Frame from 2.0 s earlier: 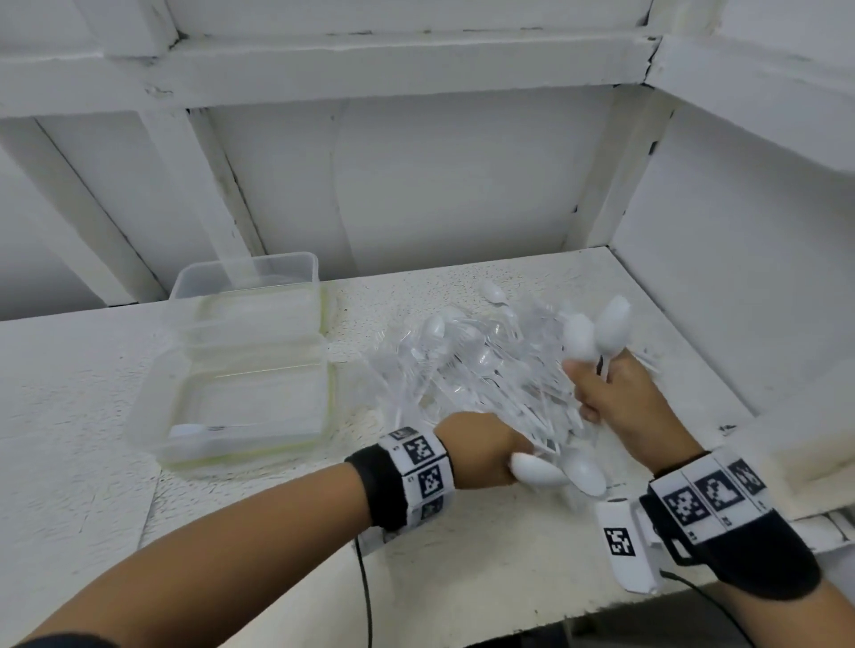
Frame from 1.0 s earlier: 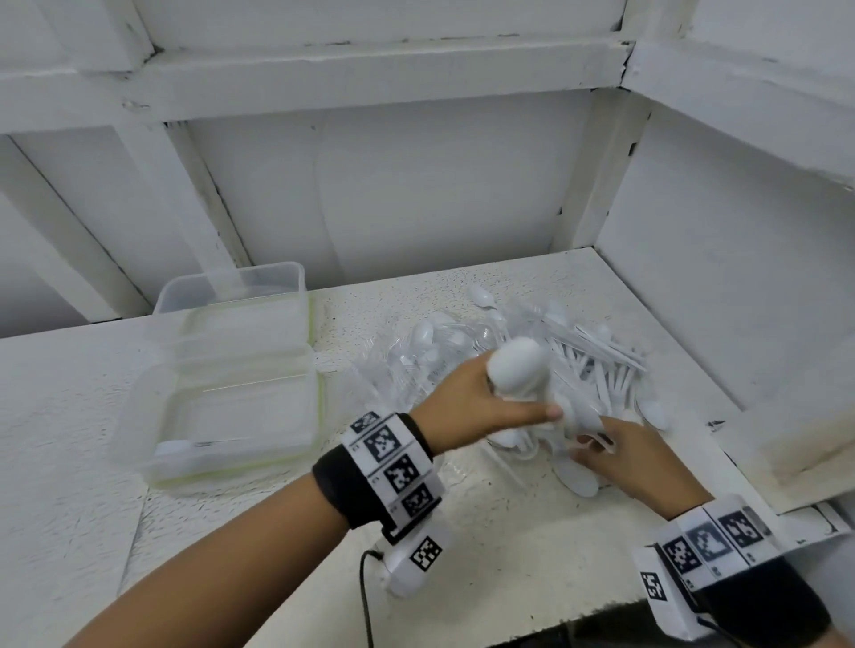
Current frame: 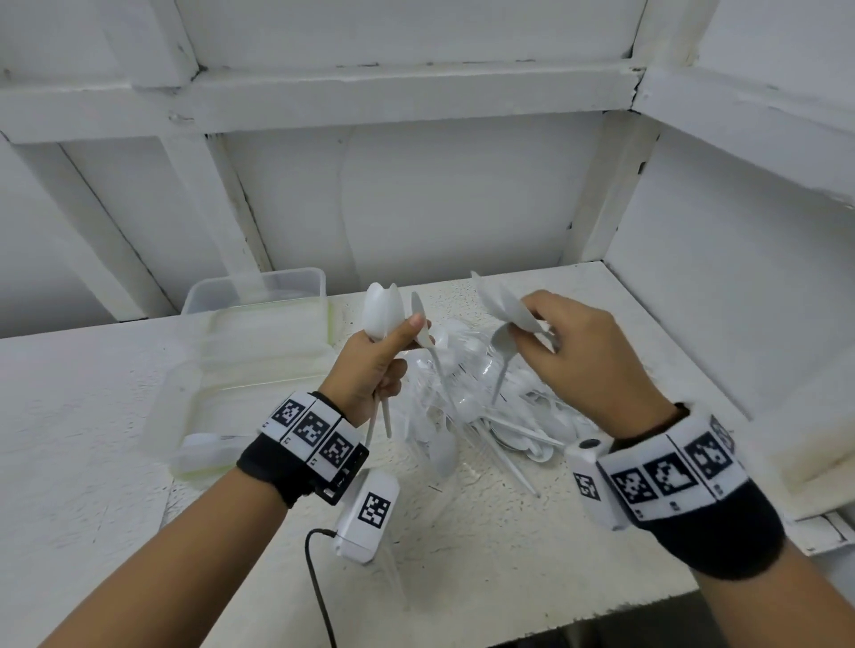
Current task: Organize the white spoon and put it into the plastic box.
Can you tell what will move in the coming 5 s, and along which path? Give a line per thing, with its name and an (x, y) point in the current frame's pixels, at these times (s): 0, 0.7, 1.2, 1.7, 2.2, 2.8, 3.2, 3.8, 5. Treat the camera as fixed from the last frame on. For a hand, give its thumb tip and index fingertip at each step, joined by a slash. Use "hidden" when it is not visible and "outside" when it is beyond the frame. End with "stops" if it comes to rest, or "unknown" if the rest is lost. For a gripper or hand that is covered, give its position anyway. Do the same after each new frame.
bunch of white plastic spoons: (382, 327) (306, 374) (300, 417) (316, 398) (306, 397) (295, 398) (289, 403) (233, 377) (184, 409)
bunch of white plastic spoons: (514, 321) (415, 308) (387, 317) (390, 313) (376, 306) (356, 375) (348, 368) hidden hidden
left hand: (419, 316)/(424, 331) (319, 308)/(382, 355) (326, 340)/(380, 371) (351, 348)/(367, 348) (329, 338)/(370, 335) (298, 339)/(334, 345) (286, 343)/(319, 351) (262, 330)/(303, 336) (162, 394)/(170, 393)
right hand: (502, 322)/(507, 322) (383, 321)/(397, 331) (355, 340)/(360, 340) (364, 331)/(378, 349) (336, 341)/(353, 319) (348, 374)/(331, 358) (348, 368)/(338, 359) (294, 373)/(287, 370) (247, 410)/(234, 403)

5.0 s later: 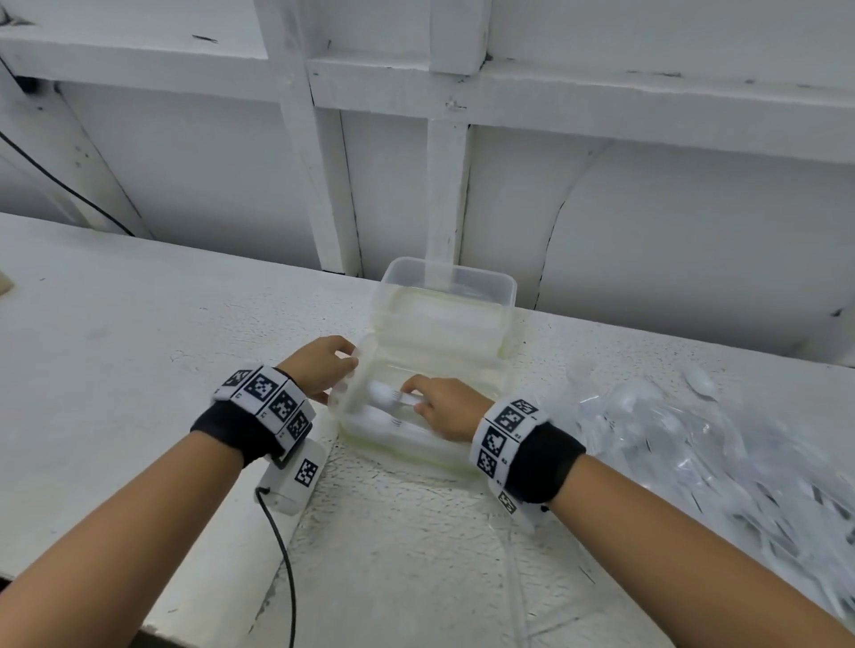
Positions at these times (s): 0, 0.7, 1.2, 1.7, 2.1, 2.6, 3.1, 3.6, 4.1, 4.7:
bunch of white plastic spoons: (393, 397) (387, 413) (393, 410) (493, 480) stops
bunch of white plastic spoons: hidden hidden hidden hidden hidden hidden hidden (701, 622) outside (624, 432)
bunch of white plastic spoons: hidden hidden hidden hidden hidden hidden hidden (809, 560) outside (681, 550)
left hand: (355, 358)/(358, 357) (354, 358)/(359, 357) (347, 348)/(345, 346) (508, 396)/(522, 400) (625, 544)/(627, 521) (631, 569)/(603, 523) (630, 558)/(615, 524) (689, 546)/(666, 525) outside (619, 379)/(630, 398)
right hand: (417, 401)/(404, 387) (413, 412)/(401, 407) (415, 405)/(407, 394) (536, 420)/(519, 403) (746, 578)/(721, 546) (719, 628)/(718, 594) (712, 621)/(725, 611) (835, 533)/(834, 560) (828, 505)/(854, 482) (704, 558)/(701, 552)

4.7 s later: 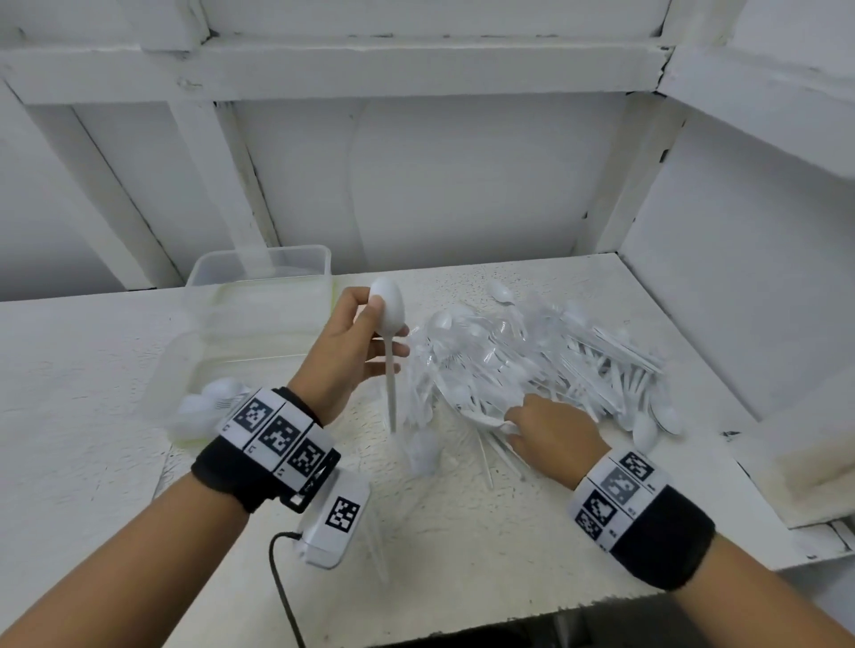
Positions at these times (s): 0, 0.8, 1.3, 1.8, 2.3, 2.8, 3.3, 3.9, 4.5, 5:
bunch of white plastic spoons: (389, 334) (457, 391) (477, 406) (474, 449) (463, 404) (410, 380) (392, 391) (406, 382) (423, 410) (425, 417)
bunch of white plastic spoons: (494, 422) (564, 319) (542, 318) (512, 327) (522, 352) (474, 394) (472, 398) (495, 365) (495, 379) (509, 367)
left hand: (377, 293)/(389, 306) (468, 404)/(443, 421) (471, 434)/(458, 431) (471, 449)/(480, 440) (471, 421)/(479, 418) (405, 404)/(421, 396) (359, 410)/(377, 418) (401, 404)/(385, 414) (412, 435)/(404, 427) (445, 450)/(411, 443)
right hand: (507, 420)/(510, 418) (554, 311)/(576, 353) (508, 345)/(527, 328) (505, 349)/(498, 325) (515, 377)/(515, 394) (475, 424)/(493, 446) (466, 429)/(476, 439) (481, 387)/(467, 391) (484, 392)/(469, 380) (500, 388)/(487, 382)

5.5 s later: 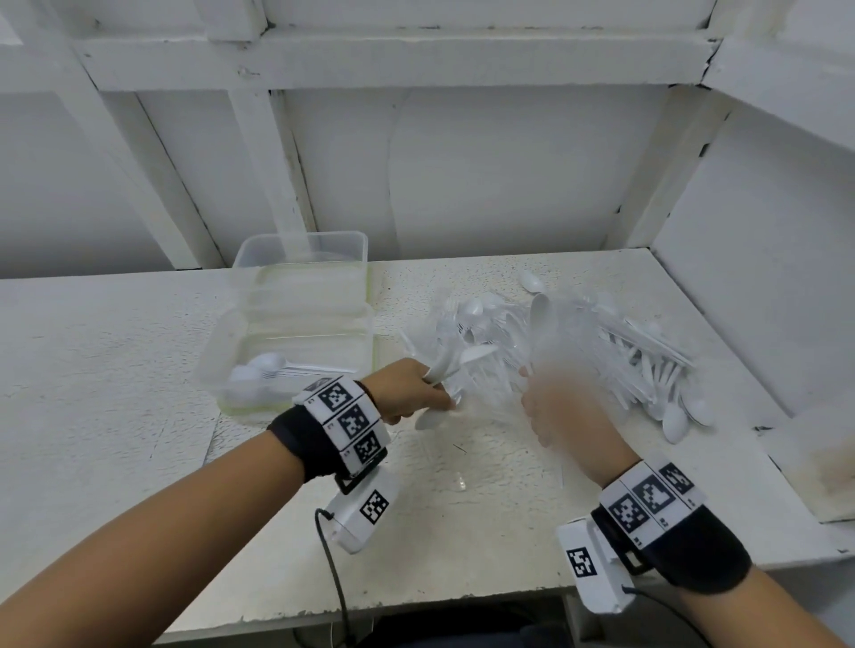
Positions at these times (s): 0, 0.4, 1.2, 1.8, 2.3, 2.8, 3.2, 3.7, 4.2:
bunch of white plastic spoons: (444, 370) (384, 348) (376, 325) (377, 307) (382, 329) (387, 317) (365, 339) (355, 341) (369, 353)
bunch of white plastic spoons: (538, 334) (512, 341) (456, 302) (451, 274) (436, 260) (425, 261) (398, 276) (405, 294) (387, 292)
left hand: (450, 406)/(438, 407) (401, 356)/(386, 374) (363, 283)/(398, 330) (384, 320)/(389, 327) (378, 315)/(385, 320) (368, 283)/(375, 292) (355, 295)/(369, 295) (344, 314)/(349, 299) (351, 304)/(388, 309)
right hand: (529, 372)/(519, 373) (511, 372)/(501, 375) (435, 319)/(432, 343) (424, 280)/(432, 307) (403, 268)/(411, 294) (386, 287)/(392, 288) (359, 310)/(389, 306) (389, 311)/(377, 328) (368, 328)/(374, 350)

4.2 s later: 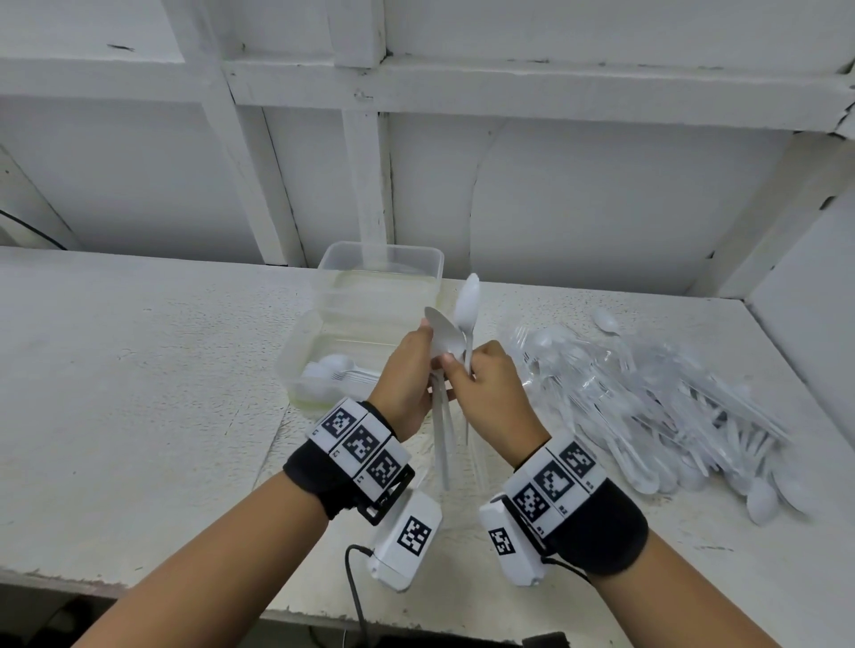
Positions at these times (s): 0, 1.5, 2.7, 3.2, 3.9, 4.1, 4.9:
bunch of white plastic spoons: (441, 371) (421, 382) (409, 317) (351, 310) (362, 333) (360, 333) (341, 359)
bunch of white plastic spoons: (466, 314) (446, 352) hidden hidden hidden hidden hidden
left hand: (431, 322)/(466, 332) (417, 311)/(429, 334) (388, 287)/(403, 294) (308, 294)/(304, 289) (346, 350)/(344, 353) (346, 360)/(343, 364) (299, 324)/(296, 322)
right hand: (444, 347)/(444, 369) (449, 364)/(445, 345) (418, 332)/(419, 310) (371, 316)/(366, 307) (385, 335)/(382, 332) (382, 336)/(376, 332) (363, 361)/(356, 361)

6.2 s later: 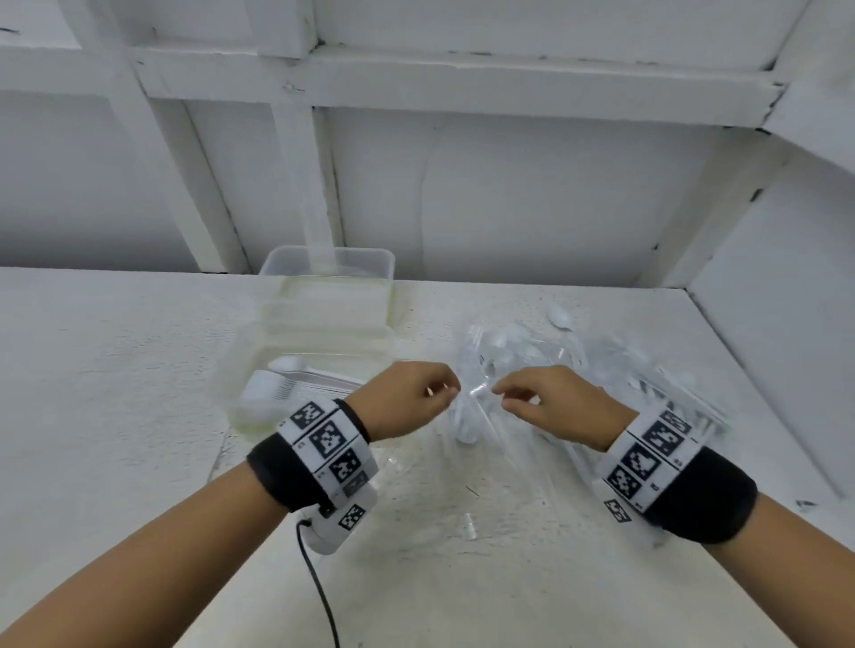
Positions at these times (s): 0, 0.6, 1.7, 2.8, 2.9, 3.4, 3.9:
white plastic spoon: (466, 418) hidden (383, 341) (448, 372) (452, 375) (467, 388) (476, 379)
white plastic spoon: hidden hidden hidden (492, 429) (489, 418) (540, 366) (533, 347)
left hand: (456, 385)/(459, 387) (472, 432)/(456, 427) (376, 287)/(390, 303) (438, 392)/(435, 405) (440, 397)/(436, 410) (459, 403)/(457, 403) (482, 404)/(472, 414)
right hand: (500, 400)/(487, 387) (530, 434)/(517, 423) (469, 429)/(463, 423) (544, 434)/(524, 430) (532, 419)/(522, 425) (574, 399)/(558, 406) (550, 362)/(532, 368)

